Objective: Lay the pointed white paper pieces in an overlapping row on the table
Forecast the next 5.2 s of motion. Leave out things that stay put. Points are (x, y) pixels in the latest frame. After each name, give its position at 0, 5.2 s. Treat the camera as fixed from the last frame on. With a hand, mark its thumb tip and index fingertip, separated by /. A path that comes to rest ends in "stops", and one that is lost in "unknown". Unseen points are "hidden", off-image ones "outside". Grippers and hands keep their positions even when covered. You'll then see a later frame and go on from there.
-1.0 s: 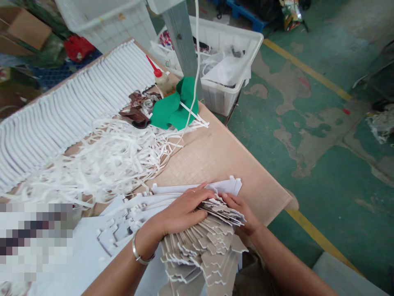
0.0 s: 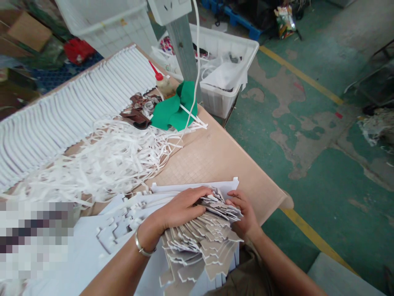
stack of pointed white paper pieces: (179, 243) (158, 231)
left hand: (206, 209)/(217, 198) outside
right hand: (227, 204)/(226, 208) outside/(58, 278)

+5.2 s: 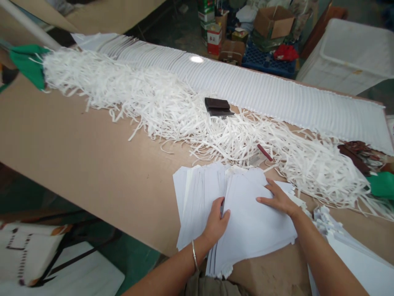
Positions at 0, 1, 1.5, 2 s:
fanned stack of pointed white paper pieces: (252, 218) (144, 241) (189, 220) (184, 219)
left hand: (227, 212)/(225, 199) (126, 227)/(137, 202) (170, 218)/(167, 213) (165, 222)/(162, 205)
right hand: (258, 199)/(262, 190) (151, 237)/(167, 228) (199, 195)/(207, 187) (186, 195)/(191, 177)

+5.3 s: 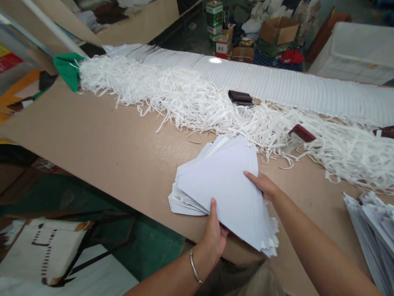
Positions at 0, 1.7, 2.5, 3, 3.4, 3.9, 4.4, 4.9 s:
fanned stack of pointed white paper pieces: (227, 189) (182, 187) (189, 187) (196, 203) (193, 199) stops
left hand: (215, 201)/(224, 200) (164, 167)/(166, 165) (180, 190)/(182, 189) (207, 169)/(213, 163) (199, 157)/(208, 164) (199, 175)/(209, 163) (205, 169)/(207, 168) (203, 167)/(199, 173)
right hand: (244, 175)/(244, 173) (177, 163)/(197, 155) (199, 192)/(207, 167) (226, 182)/(233, 175) (212, 194)/(215, 188) (233, 185)/(234, 179) (231, 183)/(234, 179) (227, 181)/(231, 178)

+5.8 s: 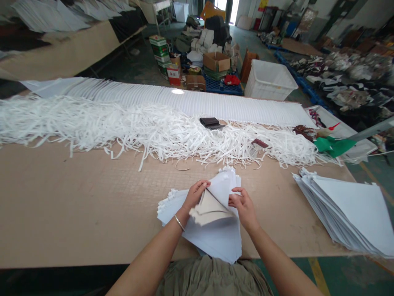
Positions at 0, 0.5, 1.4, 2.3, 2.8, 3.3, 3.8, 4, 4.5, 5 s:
left hand: (207, 185)/(210, 186) (210, 192)/(210, 180) (208, 191)/(210, 183) (206, 187)/(205, 193) stops
right hand: (233, 194)/(231, 189) (228, 196)/(229, 188) (226, 195)/(227, 189) (225, 194)/(226, 187) (225, 192)/(226, 184) (225, 192)/(226, 185) (225, 193)/(226, 185) (224, 191)/(225, 186) (225, 194)/(226, 188) (227, 194)/(226, 191)

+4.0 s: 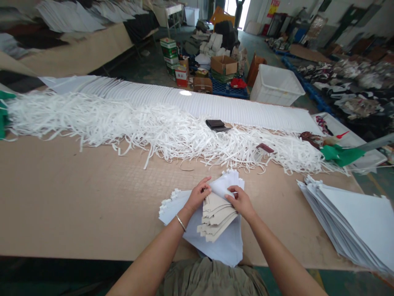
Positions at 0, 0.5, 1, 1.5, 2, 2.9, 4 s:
left hand: (212, 189)/(211, 191) (212, 189)/(211, 193) (212, 187)/(212, 192) (209, 192)/(211, 181) (211, 189)/(210, 192) (209, 186)/(213, 187) (210, 192)/(212, 187)
right hand: (229, 194)/(229, 189) (229, 196)/(230, 190) (231, 197)/(230, 193) (235, 188)/(234, 182) (232, 191)/(234, 183) unknown

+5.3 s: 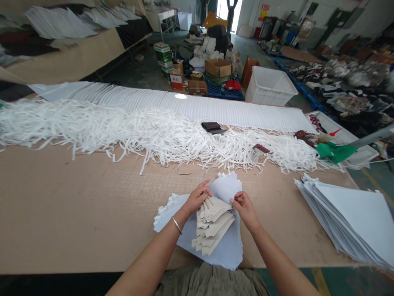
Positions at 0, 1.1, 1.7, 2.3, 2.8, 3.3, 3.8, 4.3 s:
left hand: (206, 197)/(210, 198) (206, 196)/(211, 197) (203, 193)/(210, 197) (204, 198)/(209, 199) (202, 198)/(206, 185) (202, 198)/(208, 197) (203, 199)/(207, 195) (203, 196)/(209, 193)
right hand: (232, 198)/(234, 198) (228, 199)/(229, 192) (227, 201)/(226, 193) (240, 187)/(236, 181) (223, 196)/(226, 199) (228, 198)/(229, 201) (223, 197)/(225, 193) (225, 194)/(224, 189)

